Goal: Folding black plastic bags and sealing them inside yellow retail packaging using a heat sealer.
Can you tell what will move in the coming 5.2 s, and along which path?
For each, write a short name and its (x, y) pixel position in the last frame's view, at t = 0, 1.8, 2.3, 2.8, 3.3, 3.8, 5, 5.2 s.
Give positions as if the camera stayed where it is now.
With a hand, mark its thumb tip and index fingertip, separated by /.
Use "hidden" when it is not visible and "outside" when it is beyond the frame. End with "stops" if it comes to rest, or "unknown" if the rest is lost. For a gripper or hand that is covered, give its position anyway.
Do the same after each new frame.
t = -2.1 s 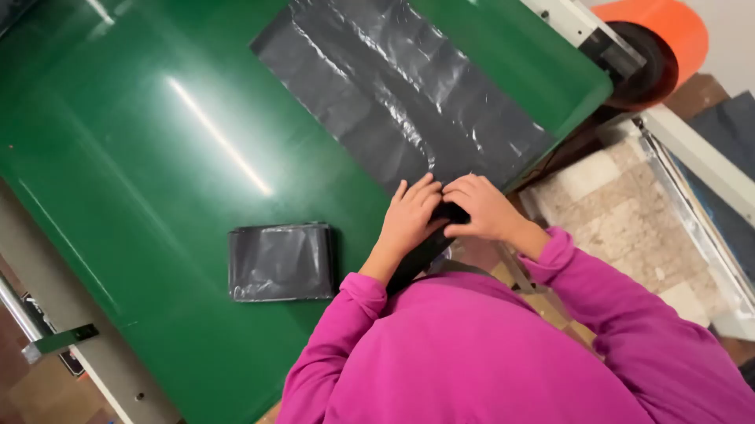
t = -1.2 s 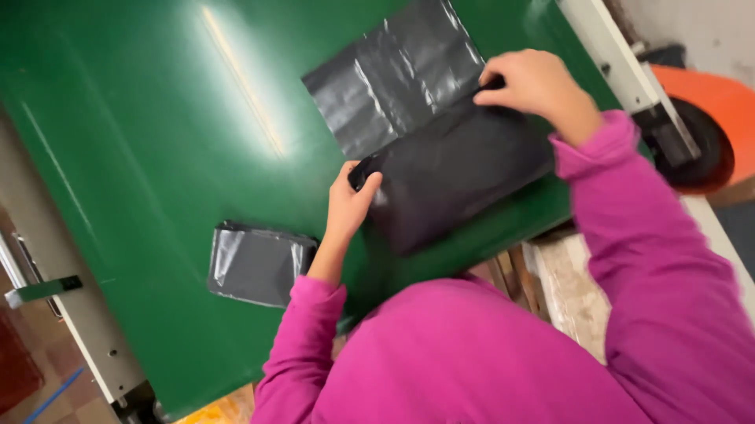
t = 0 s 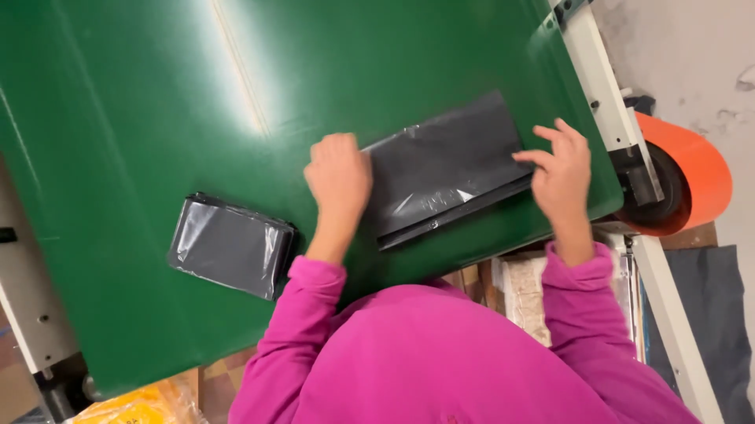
black plastic bag bundle: (448, 171) (405, 214) (408, 207) (411, 200) (417, 280) (396, 252) (343, 246) (349, 257)
yellow retail package: hidden outside outside outside (203, 207) (253, 182) (236, 172) (237, 196)
left hand: (363, 155)/(350, 145) (286, 338)/(278, 325) outside outside (312, 211)/(310, 206) (356, 208)/(340, 186) (286, 222)/(284, 216) (301, 244)/(300, 237)
right hand: (541, 163)/(517, 156) (418, 203)/(423, 197) unknown

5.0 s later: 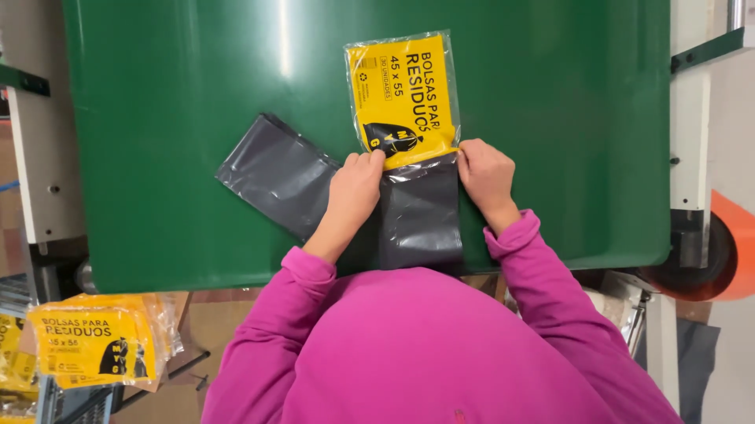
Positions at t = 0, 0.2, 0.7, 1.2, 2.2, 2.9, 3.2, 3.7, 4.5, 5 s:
black plastic bag bundle: (421, 214) (423, 227) (432, 239) (422, 249) (440, 254) (423, 248) (420, 255) (417, 250) (390, 270) (438, 213)
black plastic bag bundle: (278, 174) (278, 174) (278, 174) (278, 174) (278, 174) (278, 174) (278, 174) (278, 174) (278, 174) (301, 227)
yellow retail package: (403, 104) (403, 123) (423, 134) (437, 145) (459, 155) (438, 152) (432, 148) (428, 145) (402, 214) (465, 146)
left hand: (373, 172)/(375, 165) (383, 199)/(386, 191) (408, 214)/(393, 196) (387, 219)/(390, 214) (60, 103)/(3, 81) (223, 163)/(207, 166) (392, 230)/(380, 213) (380, 224)/(382, 217) (264, 170)/(247, 153) (270, 197)/(258, 175)
right hand: (458, 153)/(464, 152) (467, 175)/(468, 174) (488, 187)/(490, 185) (485, 212)/(486, 211) (481, 221)/(487, 223) (473, 214)/(478, 210) (479, 215)/(481, 214) (469, 220)/(474, 216) (498, 251)/(504, 243) (572, 182)/(589, 183)

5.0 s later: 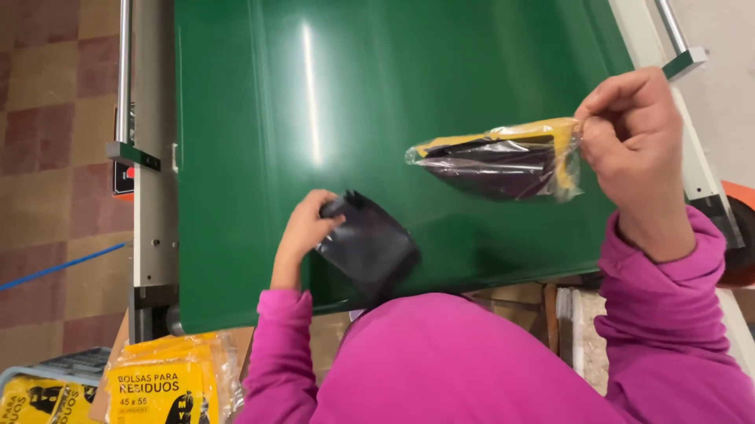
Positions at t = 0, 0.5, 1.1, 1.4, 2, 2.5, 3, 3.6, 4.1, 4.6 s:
black plastic bag bundle: (366, 244) (362, 267) (406, 250) (418, 242) (425, 225) (423, 224) (421, 224) (483, 268) (444, 264) (426, 258)
yellow retail package: (495, 155) (496, 145) (486, 85) (498, 167) (514, 177) stops
yellow retail package: hidden hidden hidden hidden (127, 393) (134, 397) (56, 379) (356, 166) (366, 158) (374, 153)
left hand: (340, 219)/(328, 203) (335, 260)/(326, 238) (383, 238)/(380, 213) (398, 227)/(394, 205) (271, 285)/(264, 285) (201, 392)/(188, 386) (105, 385)/(107, 382) (398, 216)/(391, 205) (405, 199)/(400, 192) (408, 222)/(404, 210)
right hand: (589, 120)/(600, 113) (574, 98)/(583, 90) (575, 55)/(564, 60) (553, 182)/(547, 182) (431, 219)/(424, 202) unknown

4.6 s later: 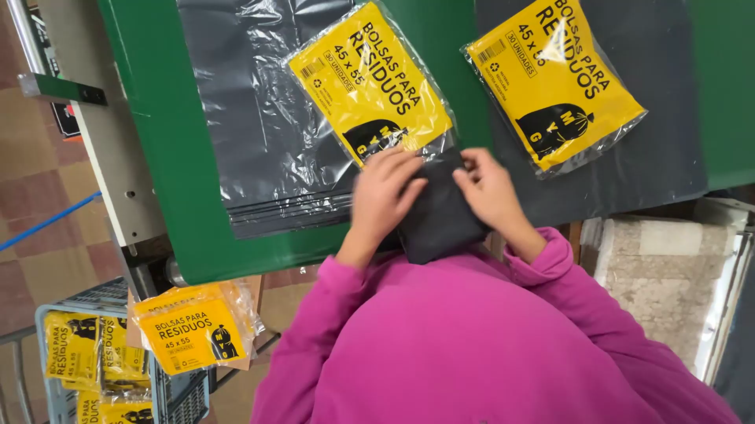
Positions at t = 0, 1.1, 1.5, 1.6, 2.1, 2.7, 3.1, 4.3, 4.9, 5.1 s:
yellow retail package: (554, 82) (554, 82) (566, 87) (560, 83) (571, 76) (614, 244) (622, 298) (644, 287) stops
yellow retail package: (369, 92) (513, 45) (528, 81) (528, 81) (500, 66) (548, 76) stops
white heat sealer arm: (737, 342) (737, 342) (737, 342) (737, 342) (737, 342) (737, 342) (737, 342) outside outside outside
left hand: (417, 178)/(412, 164) (443, 115)/(431, 106) (506, 178)/(501, 170) (507, 189)/(503, 180) (588, 86)/(609, 68) outside (715, 283)/(709, 280) outside stops
right hand: (456, 174)/(460, 157) (651, 7)/(643, 32) (630, 106)/(638, 101) (623, 111)/(633, 103) (581, 120)/(593, 122) (713, 317)/(713, 314) (700, 367)/(693, 357) outside outside outside

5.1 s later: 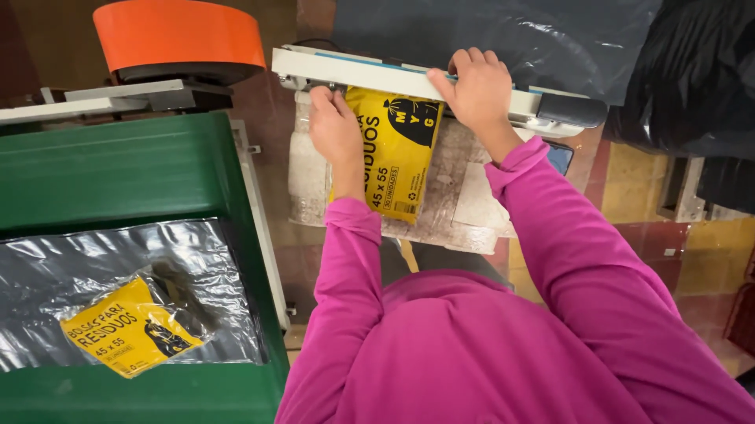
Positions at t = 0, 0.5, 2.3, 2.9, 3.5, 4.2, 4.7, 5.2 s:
white heat sealer arm: (434, 85) (428, 89) (434, 88) (440, 91) (443, 93) (445, 92) (448, 90) (461, 91)
left hand: (340, 95)/(332, 99) (424, 134)/(395, 102) (420, 219)/(355, 187) (368, 137)/(342, 139) (353, 134)/(348, 139) (352, 136)/(350, 148) stops
right hand: (430, 74)/(453, 76) (434, 79)/(452, 78) (434, 76)/(449, 70) (434, 79)/(454, 76) (434, 79)/(455, 75) (432, 77)/(456, 74) (433, 77)/(457, 73) (425, 67)/(456, 58)

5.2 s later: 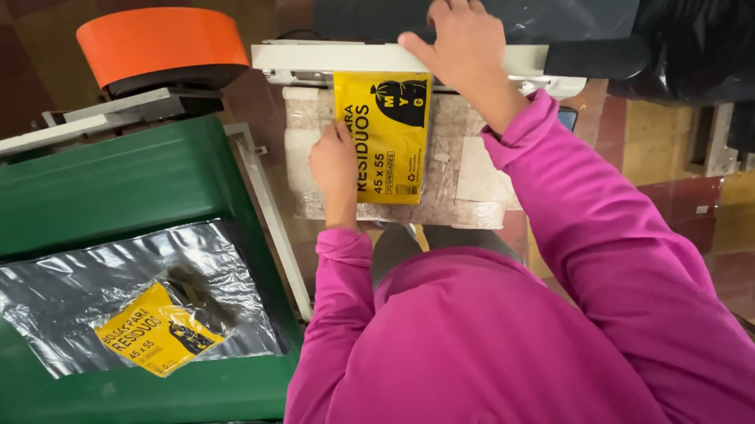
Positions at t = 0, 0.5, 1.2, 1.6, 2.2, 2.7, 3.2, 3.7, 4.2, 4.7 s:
yellow retail package: (381, 138) (384, 141) (382, 139) (381, 139) (382, 139) (382, 138) (383, 137) (382, 145) (382, 145) (382, 162)
white heat sealer arm: (442, 59) (428, 69) (426, 66) (427, 66) (426, 66) (426, 66) (425, 65) (425, 69) (427, 67) (449, 72)
left hand: (341, 123)/(338, 138) (361, 132)/(348, 142) (361, 149)/(351, 149) (361, 150)/(349, 148) (363, 150)/(353, 148) (363, 149)/(352, 148) (363, 149)/(351, 144) (359, 157)/(350, 151) (359, 159)/(351, 154) (355, 185)/(350, 173)
right hand: (403, 39)/(435, 25) (410, 54)/(438, 41) (407, 53)/(440, 41) (407, 51)/(441, 45) (407, 52)/(440, 44) (407, 52)/(439, 44) (407, 52)/(439, 44) (405, 54)/(436, 40) (405, 56)/(438, 46) (394, 41)/(414, 32)

